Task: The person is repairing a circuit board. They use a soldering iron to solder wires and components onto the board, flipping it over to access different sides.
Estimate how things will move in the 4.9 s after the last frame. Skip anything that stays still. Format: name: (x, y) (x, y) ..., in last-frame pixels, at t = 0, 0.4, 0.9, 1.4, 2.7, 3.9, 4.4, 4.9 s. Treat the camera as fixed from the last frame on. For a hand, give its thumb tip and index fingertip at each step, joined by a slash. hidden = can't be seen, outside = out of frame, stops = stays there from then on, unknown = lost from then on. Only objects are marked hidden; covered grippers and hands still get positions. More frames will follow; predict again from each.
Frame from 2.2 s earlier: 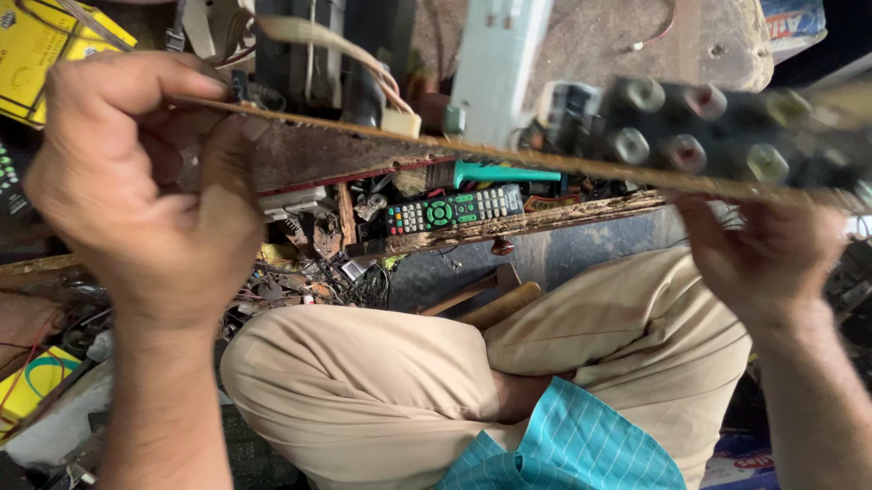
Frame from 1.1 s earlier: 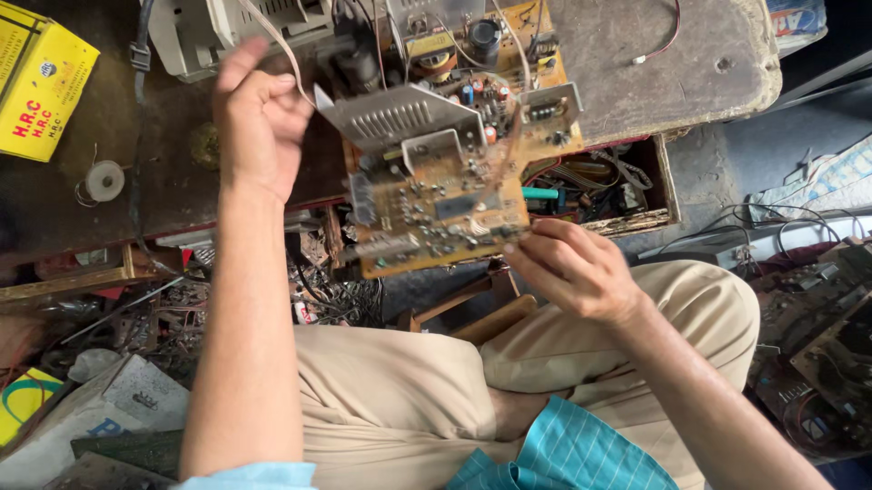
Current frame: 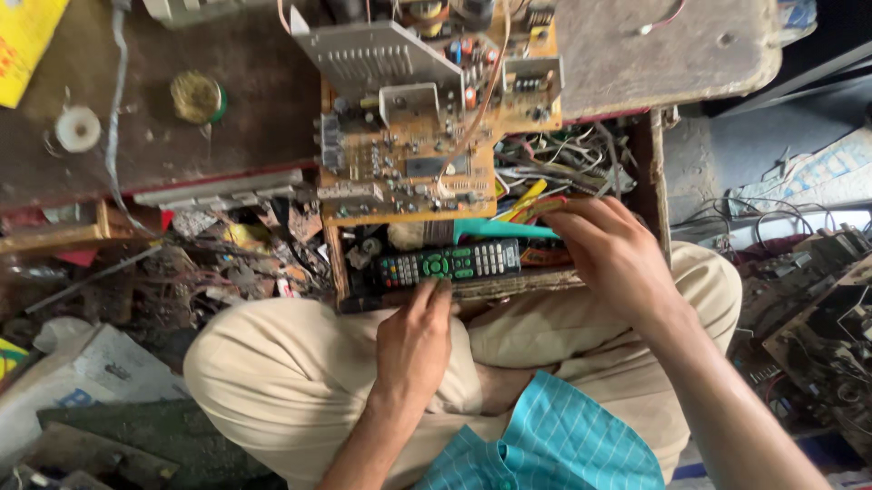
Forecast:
large circuit board: (429, 93) (429, 83) (436, 102) (439, 113) (427, 115) stops
small thin screwdriver: hidden hidden (527, 195) (504, 203) (483, 203) (480, 191) stops
left hand: (453, 309)/(449, 283) (465, 181)/(476, 151) (413, 191)/(384, 152) (416, 181)/(371, 152) (418, 192)/(359, 153) stops
right hand: (563, 248)/(545, 222) (551, 216)/(539, 199) (545, 210)/(536, 196) (524, 217)/(523, 198) (491, 209)/(493, 199) (491, 200)/(493, 189) (491, 198)/(492, 186) (483, 199)/(486, 190)

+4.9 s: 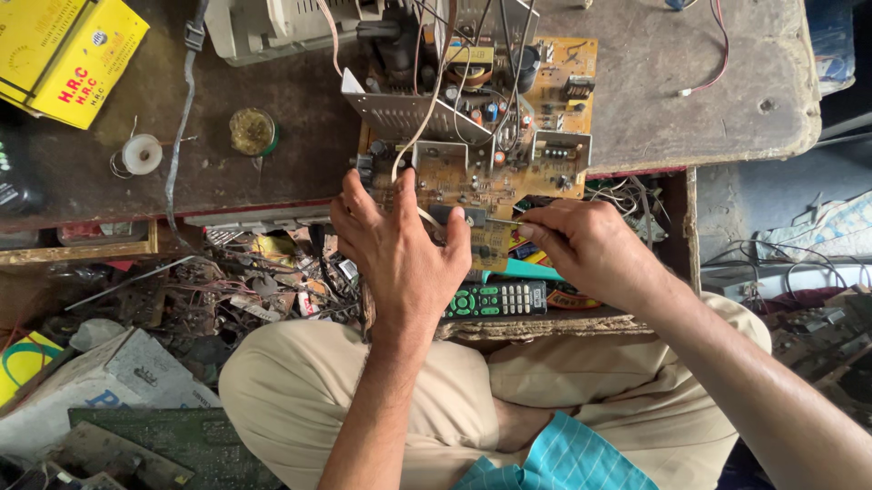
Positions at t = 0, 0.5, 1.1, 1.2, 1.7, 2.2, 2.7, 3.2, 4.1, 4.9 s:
large circuit board: (470, 143) (470, 138) (471, 136) (470, 137) (469, 135) (469, 135) (467, 134) (484, 129) (478, 133) (485, 130)
small thin screwdriver: (515, 222) (515, 221) (516, 215) (514, 213) (505, 204) (591, 201) (599, 197) (565, 216) (521, 214) (521, 212)
left hand: (454, 214)/(403, 174) (453, 212)/(403, 173) (425, 211)/(400, 175) (423, 214)/(400, 175) (425, 209)/(392, 173) (468, 209)/(379, 168) (469, 212)/(365, 169) (476, 181)/(477, 160) (427, 210)/(429, 212) (492, 203)/(441, 207)
right hand: (524, 230)/(526, 219) (523, 229)/(523, 220) (524, 225)/(523, 210) (524, 224)/(522, 209) (516, 206)/(532, 215) (611, 217)/(605, 195) (616, 214)/(602, 200) (573, 225)/(570, 209) (523, 218)/(524, 210) (518, 217)/(518, 213)

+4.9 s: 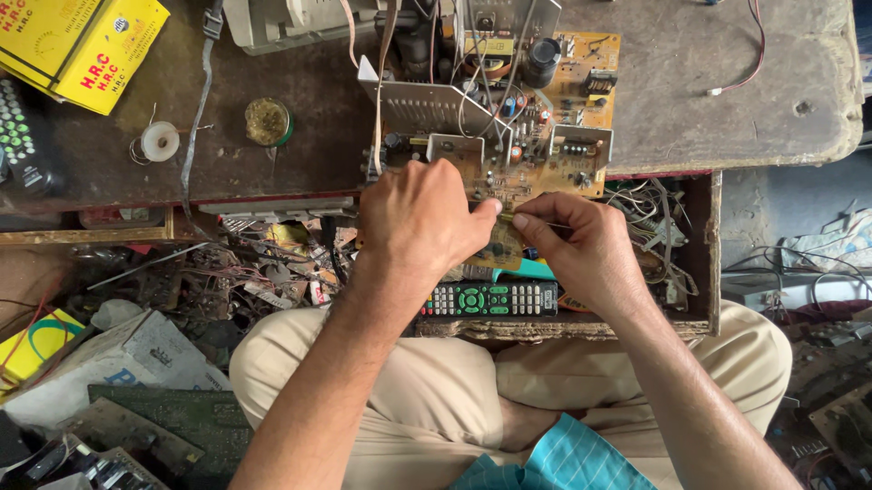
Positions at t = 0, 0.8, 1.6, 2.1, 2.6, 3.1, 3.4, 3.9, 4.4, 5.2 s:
large circuit board: (486, 136) (475, 128) (481, 132) (475, 160) (476, 264) (543, 288) (514, 258) (542, 126) (555, 104) (555, 104)
wooden drawer: (548, 264) (548, 264) (548, 264) (548, 264) (514, 271) (533, 231) (586, 207) stops
small thin screwdriver: (523, 218) (573, 272) (572, 274) hidden hidden hidden hidden hidden hidden hidden
white spool of solder wick: (159, 140) (159, 140) (159, 140) (159, 140) (159, 140) (159, 140) (159, 140) (159, 140) (159, 140) (378, 169)
left hand: (493, 209)/(443, 212) (484, 209)/(441, 204) (373, 194)/(342, 185) (358, 246)/(383, 257) (473, 344)/(471, 351) (455, 283)/(462, 290) (349, 321)/(385, 329) (396, 216)/(423, 240) (234, 158)/(226, 156) (366, 185)/(359, 163)
right hand: (520, 223)/(520, 219) (591, 282)/(589, 268) (581, 284)/(587, 257) (435, 297)/(427, 235) (527, 338)/(546, 252) (728, 412)/(766, 299) (821, 142)/(751, 102) outside/(741, 6) (573, 250)/(572, 243) (499, 189)/(494, 180)

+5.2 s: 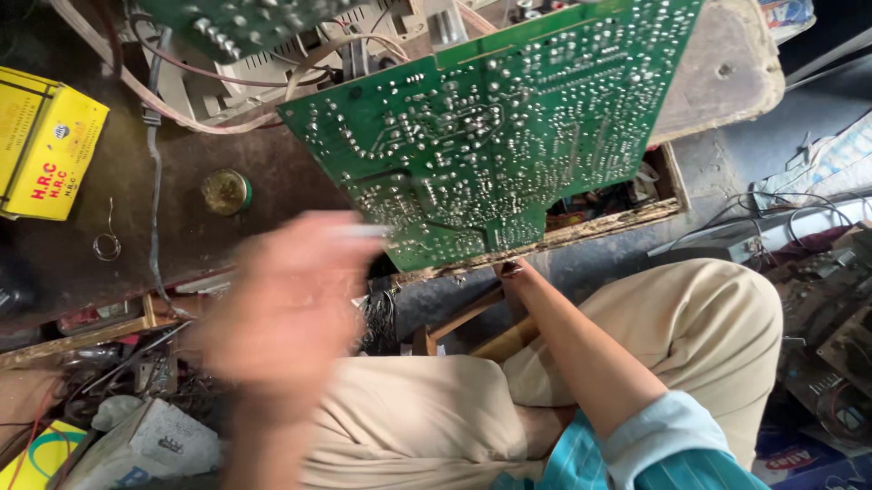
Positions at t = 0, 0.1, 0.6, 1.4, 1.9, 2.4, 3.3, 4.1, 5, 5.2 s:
large circuit board: (497, 143) (514, 114) (505, 147) (522, 139) (518, 135) (518, 135) (524, 137) stops
white spool of solder wick: (357, 233) (532, 226) (569, 126) (572, 150) (568, 143) (567, 143) (574, 145) (575, 148) (574, 149) (572, 155)
yellow soldering iron: hidden hidden (696, 311) (719, 292) (657, 290) (640, 277) (661, 290) (651, 287) (650, 283) (651, 308)
left hand: (343, 256)/(332, 240) (514, 221)/(509, 205) (603, 122)/(579, 123) (615, 154)/(599, 140) (610, 144)/(588, 140) (608, 140)/(584, 140) (615, 144)/(592, 143) (617, 154)/(599, 144) (618, 153)/(598, 145) (614, 159)/(595, 149)
right hand: (483, 216)/(477, 208) (492, 224)/(485, 215) (700, 341)/(668, 318) (777, 358)/(747, 302) (668, 311)/(686, 286) (649, 300)/(663, 277) (675, 315)/(681, 290) (669, 314)/(672, 289) (653, 302)/(676, 292) (667, 330)/(680, 313)

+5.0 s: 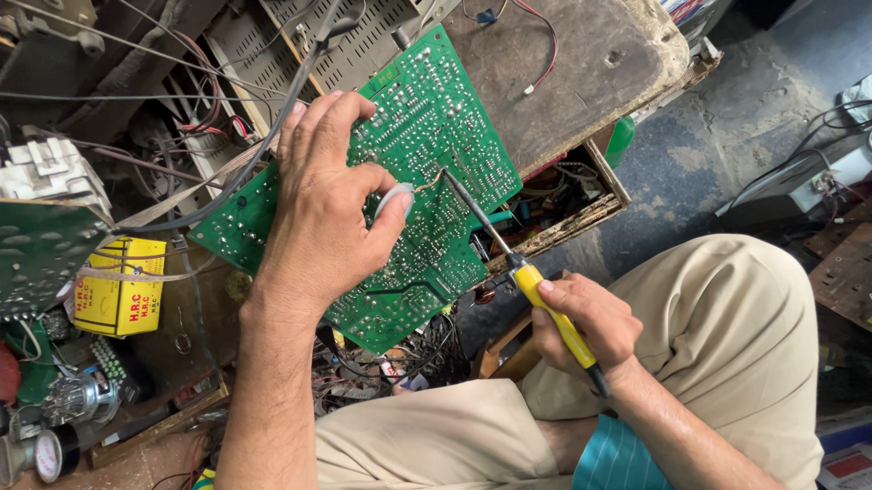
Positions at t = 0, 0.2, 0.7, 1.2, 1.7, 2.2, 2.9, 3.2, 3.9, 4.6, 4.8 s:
yellow soldering iron: (530, 282) (542, 304) (547, 289) (545, 274) (544, 267) (553, 244) (553, 239) (556, 236) (568, 250) (561, 247) (558, 245)
right hand: (546, 296)/(550, 284) (568, 319)/(569, 301) (576, 312)/(574, 289) (572, 297)/(567, 274) (571, 287)/(565, 263) (583, 262)/(575, 241) (580, 255)/(572, 232) (584, 252)/(575, 231) (604, 273)/(596, 249) (593, 267)/(584, 243) (589, 265)/(581, 241)

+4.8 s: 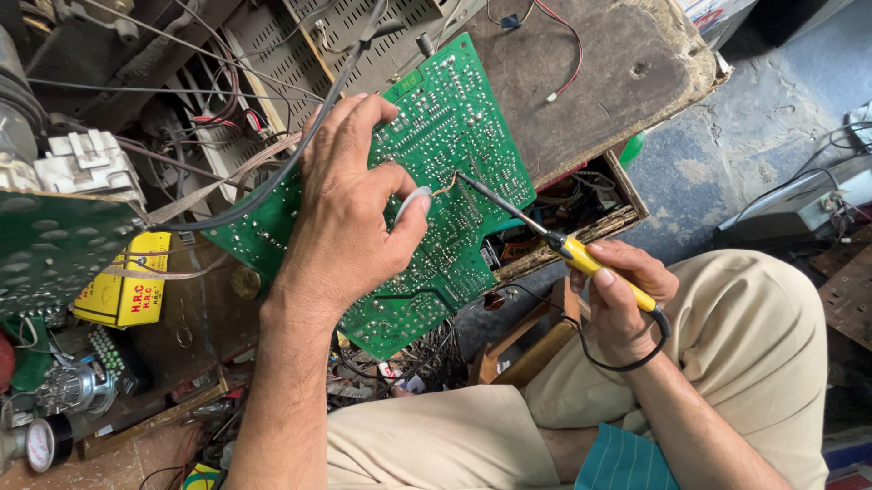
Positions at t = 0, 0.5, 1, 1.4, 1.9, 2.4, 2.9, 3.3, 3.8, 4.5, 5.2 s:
yellow soldering iron: (575, 253) (577, 258) (572, 252) (576, 244) (573, 243) (576, 242) (578, 244) (575, 243) (568, 245) (772, 246) (564, 291)
left hand: (424, 200)/(403, 206) (423, 199)/(401, 206) (423, 199)/(401, 206) (423, 202)/(402, 211) (426, 205)/(403, 209) (429, 209)/(406, 210) (429, 212)/(409, 209) (428, 215)/(411, 208) (427, 217)/(412, 208) (362, 377)/(355, 368) (170, 321)/(134, 322)
right hand: (606, 275)/(598, 251) (609, 279)/(601, 254) (601, 273)/(595, 249) (609, 261)/(598, 240) (606, 258)/(593, 238) (611, 256)/(597, 236) (610, 258)/(597, 238) (610, 257)/(595, 236) (598, 261)/(587, 240) (825, 313)/(792, 271) (545, 310)/(544, 292)

